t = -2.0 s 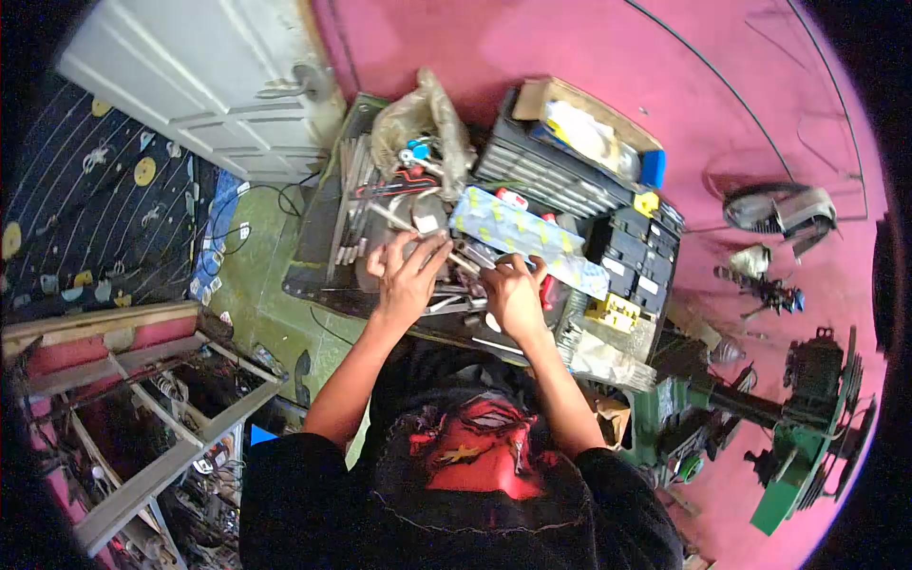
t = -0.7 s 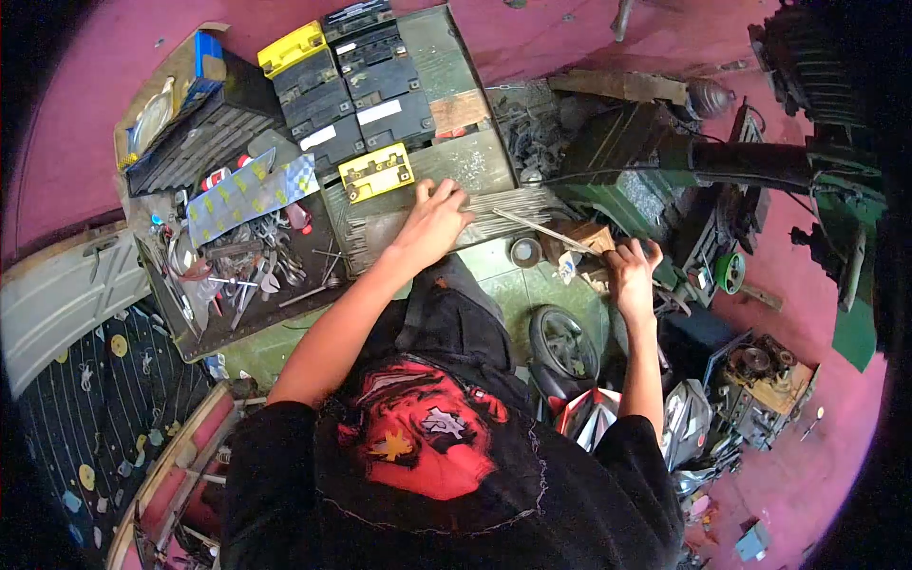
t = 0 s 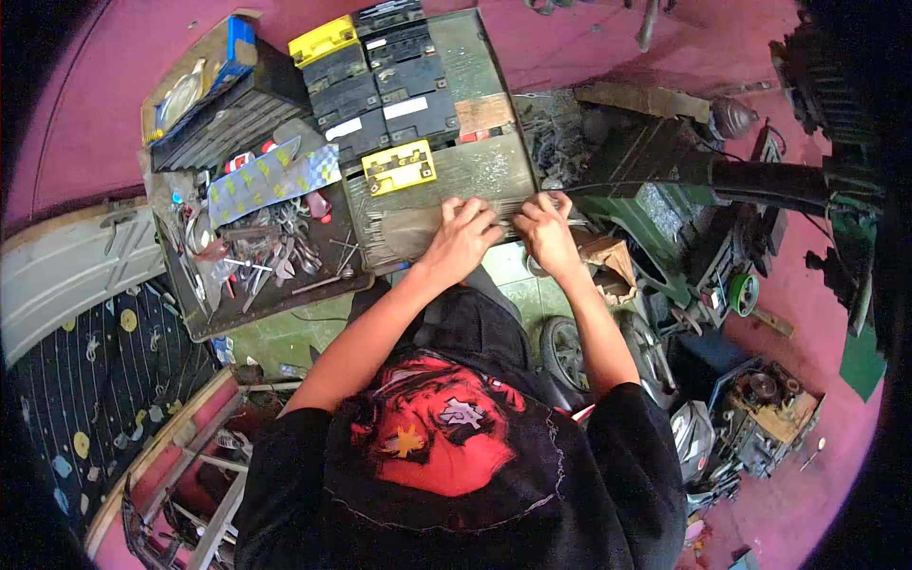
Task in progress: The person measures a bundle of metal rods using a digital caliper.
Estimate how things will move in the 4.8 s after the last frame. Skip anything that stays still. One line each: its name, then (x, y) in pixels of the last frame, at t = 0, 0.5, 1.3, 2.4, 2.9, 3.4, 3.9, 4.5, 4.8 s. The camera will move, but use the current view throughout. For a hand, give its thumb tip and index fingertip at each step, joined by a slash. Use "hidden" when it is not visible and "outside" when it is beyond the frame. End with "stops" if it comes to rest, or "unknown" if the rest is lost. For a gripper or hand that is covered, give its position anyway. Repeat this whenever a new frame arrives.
bundle of metal rods in plastic wrap: (449, 228) (439, 231) (416, 235) hidden hidden hidden hidden (475, 218) (475, 218)
left hand: (489, 240)/(497, 232) (469, 242)/(474, 234) (280, 296)/(276, 291) (199, 303)/(194, 301) (197, 289)/(195, 286) (192, 286)/(195, 284) (196, 290)/(193, 287) (184, 294)/(185, 292) (183, 289)/(182, 290)
right hand: (523, 229)/(517, 224) (496, 231)/(492, 222) (392, 231)/(378, 219) (188, 285)/(184, 284) (191, 282)/(192, 277) (188, 280)/(192, 274) (185, 283)/(189, 278) (174, 279)/(172, 268) (179, 273)/(180, 263)

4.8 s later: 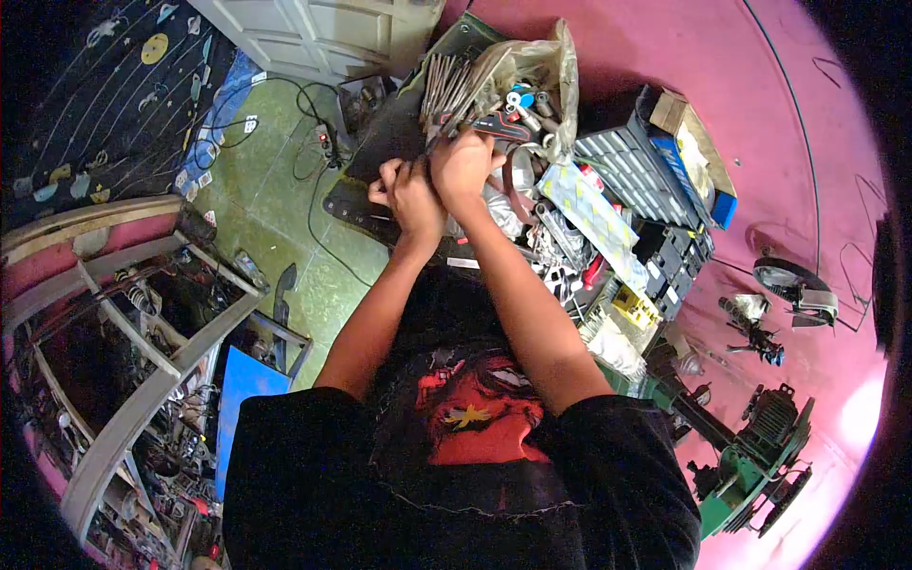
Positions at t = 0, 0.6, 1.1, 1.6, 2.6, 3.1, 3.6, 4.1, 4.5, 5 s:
bundle of metal rods in plastic wrap: (613, 346) (613, 346) (613, 346) (610, 344) (598, 338) (587, 333) stops
small handful of thin metal rods: (470, 103) (491, 135) (606, 309) (637, 388) (641, 367) hidden hidden hidden hidden hidden
left hand: (434, 173)/(427, 168) (505, 214)/(502, 207) (591, 305)/(614, 301) (622, 357)/(632, 356) (637, 366)/(642, 362) (623, 359)/(626, 355) (621, 357)/(625, 352) (626, 360)/(632, 355) (614, 359)/(628, 347) (611, 354)/(623, 341)
right hand: (442, 149)/(454, 143) (508, 182)/(510, 175) (611, 340)/(613, 333) (637, 404)/(638, 401) (637, 370)/(638, 368) (623, 364)/(627, 360) (622, 380)/(631, 368) (629, 379)/(632, 370) (631, 376)/(642, 363) (636, 373)/(642, 361)

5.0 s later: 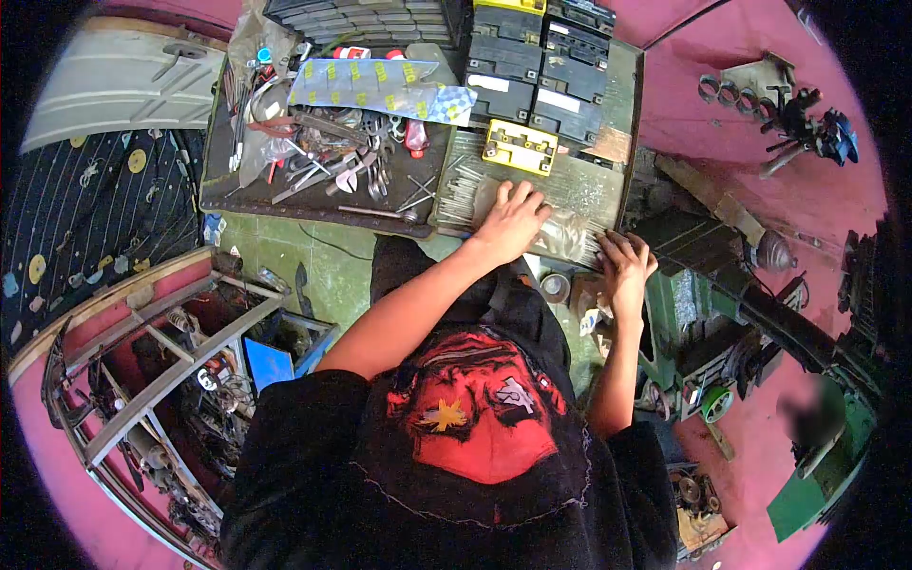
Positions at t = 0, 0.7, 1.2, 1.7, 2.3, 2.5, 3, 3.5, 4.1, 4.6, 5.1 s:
bundle of metal rods in plastic wrap: (524, 219) (537, 220) (528, 221) (532, 227) (534, 231) (534, 230) (538, 220) (525, 201) (503, 170) (528, 160) (587, 229)
left hand: (532, 235)/(543, 209) (503, 244)/(524, 178) (477, 228)/(492, 182) (481, 234)/(489, 196) (484, 234)/(487, 204) (483, 229)/(487, 204) (480, 219)/(489, 188) (476, 244)/(458, 215) (514, 173)/(505, 155) (555, 194)/(544, 158) (584, 244)/(590, 213)
right hand: (602, 256)/(602, 234) (574, 265)/(600, 221) (586, 268)/(596, 223) (581, 266)/(590, 241) (577, 262)/(585, 242) (581, 263)/(587, 244) (581, 256)/(590, 235) (577, 248)/(585, 230) (548, 224)/(558, 207) (528, 211)/(538, 181) (516, 215)/(528, 189)

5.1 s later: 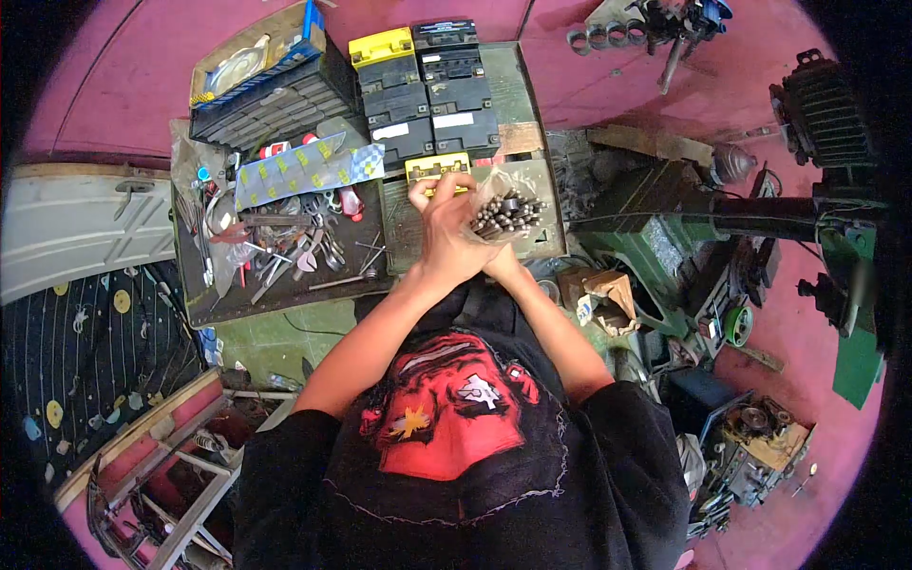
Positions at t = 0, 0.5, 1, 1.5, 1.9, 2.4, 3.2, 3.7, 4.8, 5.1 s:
bundle of metal rods in plastic wrap: (502, 214) (503, 226) (487, 219) (489, 248) (508, 265) (488, 255) (383, 260) (332, 247) (236, 52) (223, 58)
small dark metal socket: (510, 205) (510, 225) hidden hidden hidden hidden hidden hidden hidden hidden
left hand: (509, 229)/(499, 199) (502, 239)/(496, 212) (498, 238)/(478, 206) (494, 252)/(481, 225) (507, 255)/(500, 233) (491, 249)/(485, 224) (392, 286)/(342, 257) (320, 271)/(297, 225) (209, 85)/(199, 58) (199, 94)/(183, 66)
right hand: (452, 234)/(454, 207) (456, 240)/(458, 220) (453, 242)/(456, 211) (490, 252)/(513, 193) (471, 259)/(481, 227) (456, 252)/(459, 232) (421, 256)/(413, 235) (377, 254)/(370, 238) (272, 43)/(269, 22) (246, 64)/(251, 13)

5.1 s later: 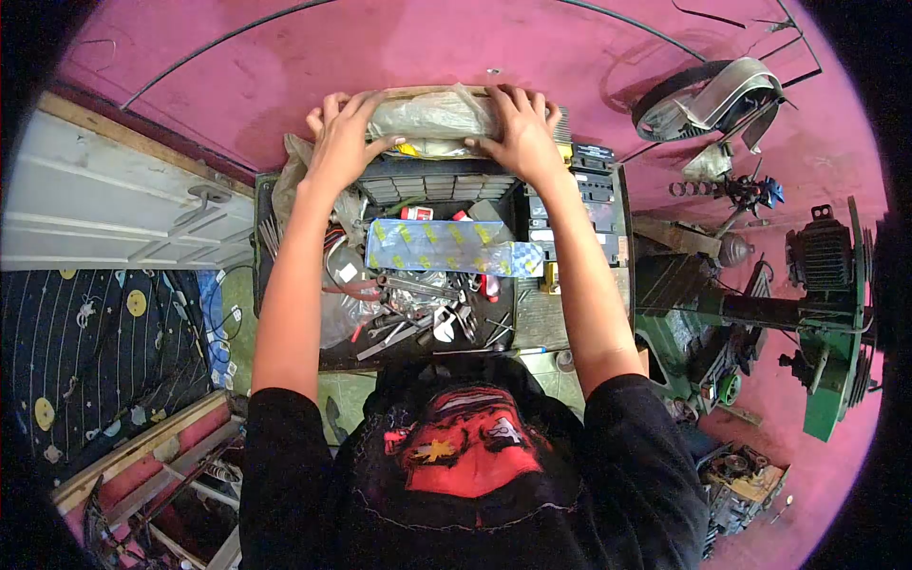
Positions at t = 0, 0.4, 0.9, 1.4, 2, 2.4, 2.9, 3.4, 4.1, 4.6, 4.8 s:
left hand: (400, 140)/(382, 93) (394, 153)/(368, 101) (398, 153)/(366, 100) (385, 145)/(348, 99) (381, 142)/(355, 105) (381, 141)/(360, 116) (385, 141)/(373, 117) (382, 140)/(378, 116) (377, 142)/(372, 117) (354, 129)/(349, 108) (352, 123)/(352, 107)
right hand: (470, 139)/(491, 85) (486, 148)/(504, 98) unknown

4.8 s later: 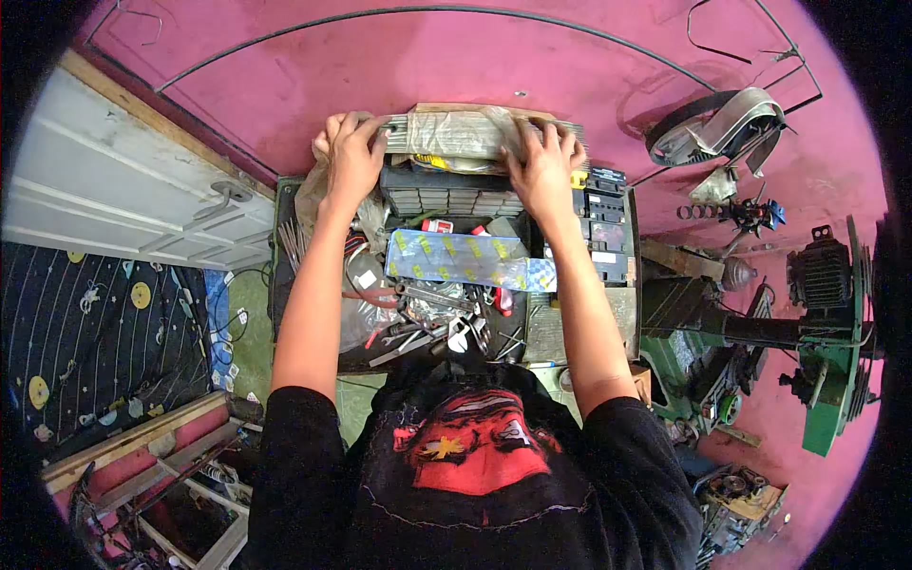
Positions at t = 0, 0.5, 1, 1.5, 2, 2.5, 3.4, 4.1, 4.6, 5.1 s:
small dark metal socket: hidden hidden (401, 138) (476, 229) (510, 328) hidden hidden hidden hidden hidden
left hand: (387, 133)/(388, 117) (383, 135)/(380, 128) (393, 141)/(390, 133) (466, 240)/(467, 230) (499, 334)/(504, 323) (471, 291)/(474, 281) (430, 157)/(417, 117) (424, 129)/(425, 115) (387, 144)/(381, 119) (339, 345)/(333, 339)
right hand: (505, 151)/(518, 118) (405, 129)/(412, 121) (409, 138)/(409, 127) (478, 240)/(484, 229) (512, 334)/(514, 328) (548, 310)/(553, 304) (517, 161)/(517, 130) (542, 138)/(546, 128) (575, 154)/(582, 142) (536, 334)/(538, 321)

